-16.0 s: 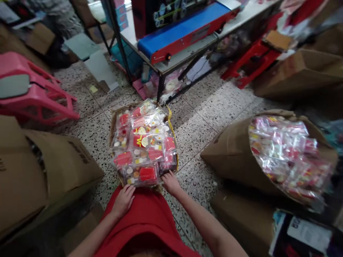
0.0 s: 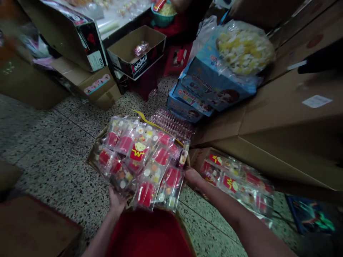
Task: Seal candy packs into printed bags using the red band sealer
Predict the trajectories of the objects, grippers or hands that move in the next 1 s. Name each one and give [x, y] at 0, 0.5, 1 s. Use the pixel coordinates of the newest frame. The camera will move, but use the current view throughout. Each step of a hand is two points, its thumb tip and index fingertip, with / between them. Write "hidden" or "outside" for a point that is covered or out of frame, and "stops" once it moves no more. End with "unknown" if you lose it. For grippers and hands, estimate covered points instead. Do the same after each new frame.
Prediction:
cardboard box full of candy packs: [140, 162] [133, 158] [133, 158]
left hand: [108, 185]/[120, 182] [89, 183]/[97, 185] [106, 175]/[112, 159]
right hand: [185, 173]/[181, 174] [188, 183]/[185, 177] [143, 183]/[162, 182]

